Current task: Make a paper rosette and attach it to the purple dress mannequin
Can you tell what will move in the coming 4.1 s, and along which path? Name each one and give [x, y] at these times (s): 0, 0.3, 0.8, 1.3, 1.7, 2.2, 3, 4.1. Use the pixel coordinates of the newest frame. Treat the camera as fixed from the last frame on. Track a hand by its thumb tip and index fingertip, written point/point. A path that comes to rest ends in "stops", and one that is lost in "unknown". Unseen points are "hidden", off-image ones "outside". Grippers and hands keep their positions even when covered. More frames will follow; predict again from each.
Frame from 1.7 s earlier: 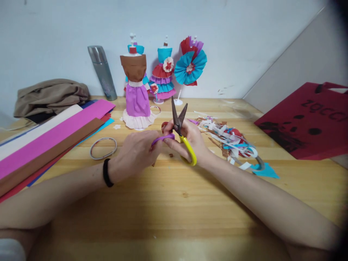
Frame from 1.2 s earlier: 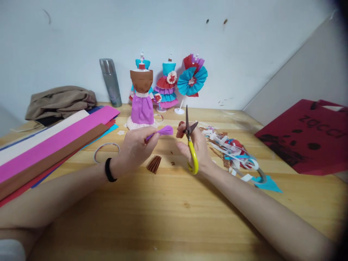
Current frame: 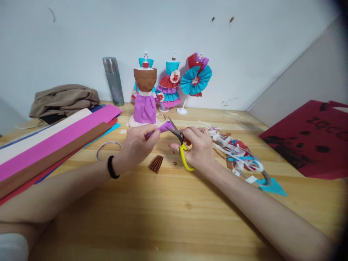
scissors with yellow and red handles: [182, 141] [182, 141] [183, 140] [184, 138] [185, 145] [184, 163] stops
purple pleated paper: [162, 128] [161, 129] [162, 131] [162, 128] [164, 133] [166, 141] [164, 144] [165, 144]
left hand: [156, 131]/[156, 142] [156, 132]/[156, 142] [158, 132]/[157, 145] [158, 131]/[157, 139] [159, 134]/[160, 136] [158, 141]/[161, 143] [165, 148]/[167, 140] [166, 148]/[167, 144]
right hand: [170, 142]/[176, 138] [171, 140]/[177, 140] [171, 139]/[179, 140] [173, 136]/[177, 130] [183, 150]/[186, 143] [169, 148]/[164, 129] [170, 147]/[169, 147] [170, 146]/[170, 148]

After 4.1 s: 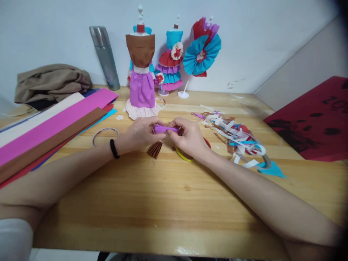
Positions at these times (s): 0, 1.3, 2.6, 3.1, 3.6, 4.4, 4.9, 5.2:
scissors with yellow and red handles: [183, 149] [183, 149] [183, 149] [183, 149] [185, 136] [190, 124] [188, 125] [188, 126]
purple pleated paper: [164, 129] [168, 127] [162, 122] [161, 124] [161, 123] [160, 123] [161, 127] [161, 128]
left hand: [165, 134]/[166, 129] [150, 123]/[159, 122] [172, 131]/[164, 128] [166, 125]/[161, 128] [163, 127]/[162, 127] [168, 127]/[159, 129] [169, 130]/[168, 127] [165, 132]/[165, 131]
right hand: [169, 131]/[168, 133] [172, 128]/[171, 131] [167, 128]/[168, 131] [172, 121]/[172, 128] [189, 143]/[183, 136] [187, 134]/[184, 120] [190, 131]/[176, 121] [188, 130]/[175, 121]

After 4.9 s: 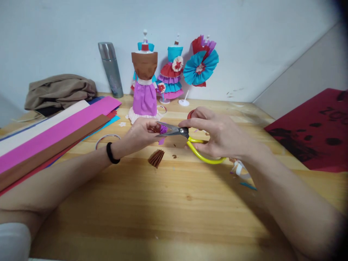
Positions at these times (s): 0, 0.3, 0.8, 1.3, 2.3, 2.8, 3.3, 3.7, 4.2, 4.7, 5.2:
left hand: [170, 139]/[170, 135] [167, 140]/[167, 139] [166, 141]/[164, 142] stops
right hand: [191, 139]/[177, 129] [189, 138]/[177, 130] [190, 137]/[177, 130] [188, 132]/[182, 126] [191, 137]/[179, 131] stops

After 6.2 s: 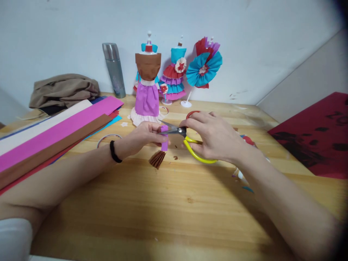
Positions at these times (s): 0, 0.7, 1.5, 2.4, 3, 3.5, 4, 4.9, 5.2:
scissors with yellow and red handles: [186, 133] [191, 132] [192, 132] [189, 133] [194, 124] [192, 137] [196, 142] [199, 146] [199, 146]
purple pleated paper: [164, 138] [163, 135] [163, 135] [163, 137] [163, 134] [153, 142] [154, 141] [163, 134] [163, 133]
left hand: [168, 142]/[166, 145] [168, 138]/[163, 140] [169, 137]/[163, 139] [166, 138]/[165, 140] [169, 138]/[166, 138] [154, 144]/[154, 147] [155, 142]/[156, 145] [169, 137]/[164, 138] [171, 138]/[164, 139]
right hand: [190, 139]/[181, 129] [187, 138]/[183, 129] [189, 136]/[184, 127] [189, 133]/[178, 126] [188, 130]/[186, 122] [181, 146]/[186, 141] unknown

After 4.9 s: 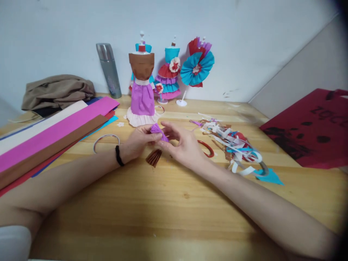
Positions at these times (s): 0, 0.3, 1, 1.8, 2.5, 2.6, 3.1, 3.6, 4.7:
purple pleated paper: [159, 133] [160, 132] [162, 135] [166, 137] [161, 136] [161, 137] [155, 132] [156, 134] [159, 138]
brown pleated paper: [154, 157] [154, 157] [154, 157] [154, 157] [154, 157] [154, 157] [154, 157] [156, 142] [158, 146]
left hand: [164, 135]/[160, 137] [166, 136]/[160, 138] [166, 138]/[164, 125] [161, 139]/[163, 138] [160, 139]/[157, 141] [159, 139]/[156, 142] [151, 132]/[152, 138] [154, 134]/[151, 143] [157, 141]/[154, 147]
right hand: [159, 140]/[158, 123] [162, 138]/[159, 132] [167, 137]/[163, 138] [168, 139]/[164, 141] [165, 138]/[160, 140] [164, 139]/[160, 140] [165, 155]/[153, 147] [163, 146]/[161, 148] [162, 147]/[160, 149]

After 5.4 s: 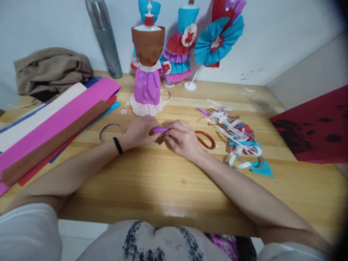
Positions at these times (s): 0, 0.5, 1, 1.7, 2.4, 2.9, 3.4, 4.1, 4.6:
purple pleated paper: [160, 130] [160, 129] [164, 132] [166, 139] [166, 139] [166, 139] [162, 139] [160, 136] [162, 136]
brown pleated paper: [162, 138] [162, 135] [175, 123] [172, 132] [168, 131] [168, 127] [171, 134] stops
left hand: [161, 130]/[156, 133] [157, 130]/[154, 133] [158, 130]/[157, 133] [161, 133]/[171, 133] unknown
right hand: [166, 135]/[162, 138] [168, 135]/[164, 137] [177, 129]/[174, 125] [175, 136]/[176, 133] [171, 134]/[169, 134] [174, 129]/[170, 131] [169, 136]/[164, 139] [163, 136]/[163, 137] [164, 137]/[163, 137]

